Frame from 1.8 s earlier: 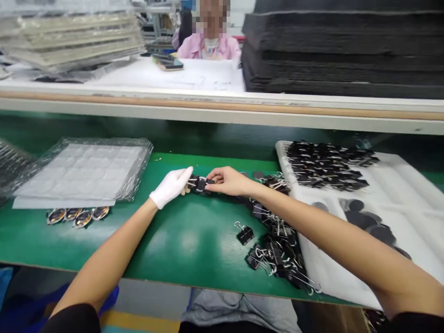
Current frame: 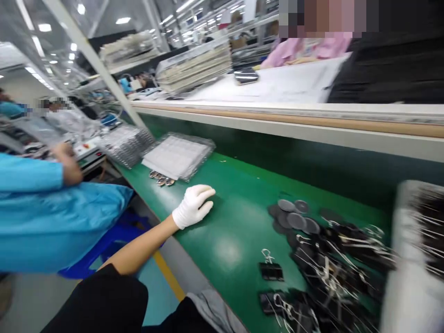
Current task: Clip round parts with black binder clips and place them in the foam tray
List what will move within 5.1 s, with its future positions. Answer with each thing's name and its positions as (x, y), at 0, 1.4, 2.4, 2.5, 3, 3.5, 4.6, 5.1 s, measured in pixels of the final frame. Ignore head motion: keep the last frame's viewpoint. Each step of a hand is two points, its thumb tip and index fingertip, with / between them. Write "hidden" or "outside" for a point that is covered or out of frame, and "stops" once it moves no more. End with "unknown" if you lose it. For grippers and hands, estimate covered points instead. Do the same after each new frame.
round metal-rimmed part: (170, 182) (250, 202) (246, 204) (246, 204) (246, 204) (236, 191) (239, 191) (243, 192)
round metal-rimmed part: (162, 182) (235, 197) hidden hidden hidden hidden hidden hidden
round metal-rimmed part: (158, 177) (226, 192) hidden hidden hidden hidden hidden (221, 175)
dark grey disc: hidden hidden (237, 199) (236, 199) (240, 200) (233, 189) (236, 189) (240, 189)
black binder clip: (271, 271) (271, 271) (271, 271) (271, 271) (271, 271) (255, 217) (253, 192) (253, 193)
left hand: (208, 200)/(211, 191) (235, 201)/(245, 185) (248, 209)/(256, 190) (248, 209)/(256, 190) (247, 208)/(258, 192) (240, 198)/(240, 190) (243, 197)/(239, 188) (248, 198)/(244, 189)

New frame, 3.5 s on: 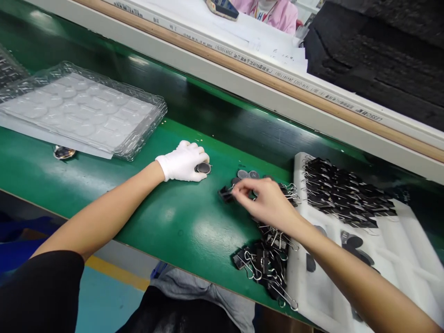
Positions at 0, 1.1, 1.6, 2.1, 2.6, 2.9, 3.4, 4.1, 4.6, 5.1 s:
round metal-rimmed part: (203, 169) (206, 168) (211, 168) (211, 172) (209, 181) (205, 179) (209, 175) (213, 170) stops
dark grey disc: (203, 167) (205, 167) (211, 167) (211, 171) (209, 180) (206, 178) (209, 174) (214, 170) stops
black binder clip: (226, 194) (218, 169) (219, 169) (218, 166) (212, 172) (209, 170) (203, 168) (205, 166) stops
black binder clip: hidden hidden hidden hidden hidden (293, 233) (225, 176) (247, 184) (247, 187) (245, 211)
black binder clip: hidden hidden hidden hidden hidden hidden (214, 171) (232, 199) (222, 193) (218, 210)
left hand: (205, 176)/(204, 167) (208, 175)/(202, 165) (214, 175)/(208, 166) (216, 176)/(205, 162) (210, 193)/(219, 167) (205, 190)/(209, 167) (208, 179)/(204, 163) (209, 177)/(206, 160) (233, 203)/(228, 194) (221, 227)/(221, 213)
right hand: (235, 192)/(233, 195) (211, 137)/(209, 136) (219, 137)/(216, 136) (232, 138)/(223, 139) (266, 262)/(263, 267) (287, 220)/(281, 222) (221, 167)/(228, 172) (246, 175)/(249, 182) (248, 176)/(250, 186) (240, 199)/(243, 209)

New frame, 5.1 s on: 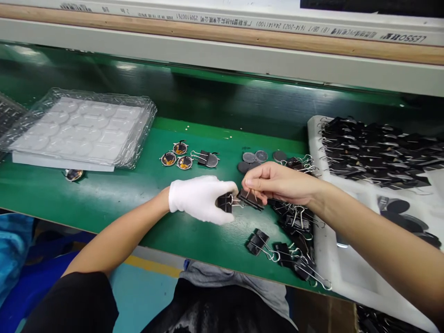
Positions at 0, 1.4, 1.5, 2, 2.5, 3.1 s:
round metal-rimmed part: (212, 161) (213, 160) (213, 159) (218, 158) (218, 158) (224, 174)
dark grey disc: (212, 160) (213, 159) (213, 158) (218, 157) (218, 157) (224, 171)
black binder clip: (203, 158) (204, 161) (205, 160) (211, 159) (209, 159) (212, 169)
black binder clip: (251, 199) (227, 159) (229, 159) (230, 158) (227, 156) (233, 177)
black binder clip: (225, 202) (232, 215) stops
left hand: (231, 218)/(229, 204) (211, 167)/(201, 159) (211, 167)/(201, 160) (218, 166)/(208, 159) (217, 164)/(207, 156) (207, 139)/(209, 157)
right hand: (242, 188)/(249, 196) (214, 126)/(217, 130) (218, 126)/(219, 130) (223, 124)/(222, 129) (224, 116)/(223, 125) (225, 188)/(221, 160)

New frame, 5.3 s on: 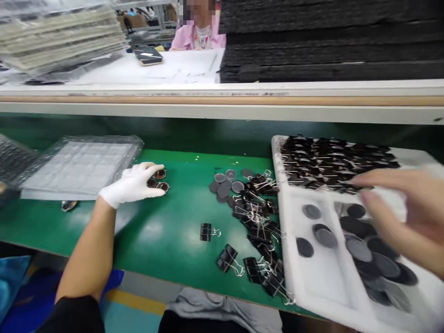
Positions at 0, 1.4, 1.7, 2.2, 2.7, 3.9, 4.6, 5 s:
round metal-rimmed part: (162, 187) (192, 192) (191, 191) (183, 186) (181, 187) (187, 190) stops
dark grey disc: hidden (191, 191) (191, 189) (183, 185) (181, 186) (187, 189) (187, 186) (185, 185)
black binder clip: (205, 231) (205, 231) (205, 231) (196, 194) (195, 185) (189, 181) (178, 186) (177, 187)
black binder clip: (226, 258) (226, 258) (226, 258) (226, 258) (226, 258) (226, 258) (200, 206) (196, 193)
left hand: (165, 189)/(165, 167) (195, 199)/(191, 182) (195, 197)/(188, 185) (184, 191)/(180, 183) (181, 192)/(181, 185) (189, 196)/(183, 171) (182, 193)/(181, 181) (182, 193)/(176, 184)
right hand: (337, 206)/(321, 185) (192, 188)/(195, 184) (191, 197)/(200, 192) (202, 190)/(200, 193) (183, 153)/(190, 152) (199, 202)/(208, 200) (205, 204)/(205, 208) (195, 173)/(188, 171)

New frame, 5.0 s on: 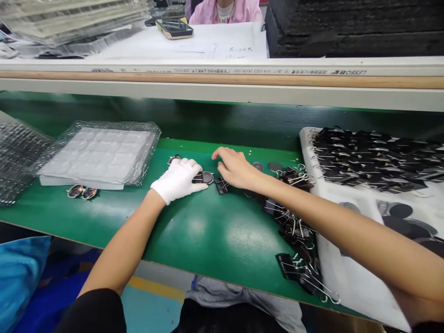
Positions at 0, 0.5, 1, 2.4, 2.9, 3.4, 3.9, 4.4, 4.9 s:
round metal-rimmed part: (207, 179) (206, 179) (214, 188) (217, 175) (247, 199) (358, 186) outside hidden hidden
round metal-rimmed part: (167, 175) (167, 175) (167, 175) (167, 175) (167, 175) (167, 175) (167, 175) (171, 169) (175, 163)
dark grey disc: (207, 177) (206, 178) (213, 187) (217, 173) (248, 197) (358, 184) outside hidden hidden
black binder clip: (198, 178) (196, 179) (205, 188) (212, 178) (235, 202) (342, 186) (432, 172) hidden hidden
black binder clip: (221, 185) (222, 187) (225, 187) (224, 173) (255, 199) (368, 188) outside hidden hidden
left hand: (205, 185)/(197, 175) (204, 185)/(198, 176) (213, 194)/(204, 184) (208, 165)/(214, 187) (221, 189)/(224, 192) (226, 182)/(224, 185) (229, 181)/(226, 186) (192, 158)/(191, 151) (183, 167)/(176, 155)
right hand: (221, 164)/(212, 161) (204, 158)/(208, 151) (212, 154)/(210, 154) (224, 181)/(219, 165) (263, 202)/(257, 194) unknown

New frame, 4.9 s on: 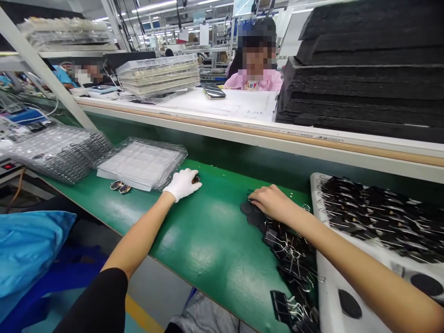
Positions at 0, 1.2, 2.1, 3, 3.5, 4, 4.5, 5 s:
round metal-rimmed part: (195, 179) (222, 199) (219, 197) (219, 193) (222, 193) (221, 196) (226, 197) (226, 195)
black binder clip: hidden hidden (239, 194) (231, 195) (231, 195) (228, 192) (220, 193) (217, 194)
black binder clip: hidden hidden hidden hidden hidden hidden (282, 222) (252, 198)
left hand: (201, 184)/(197, 173) (226, 205)/(226, 192) (223, 200)/(222, 181) (223, 197)/(221, 179) (227, 200)/(225, 179) (229, 202)/(223, 178) (222, 210)/(223, 187) (222, 201)/(220, 188)
right hand: (254, 199)/(253, 204) (249, 195)/(237, 194) (242, 190)/(241, 189) (230, 166)/(230, 166) (234, 167)/(233, 169) (241, 157)/(236, 163) (277, 227)/(273, 227) (254, 188)/(257, 194)

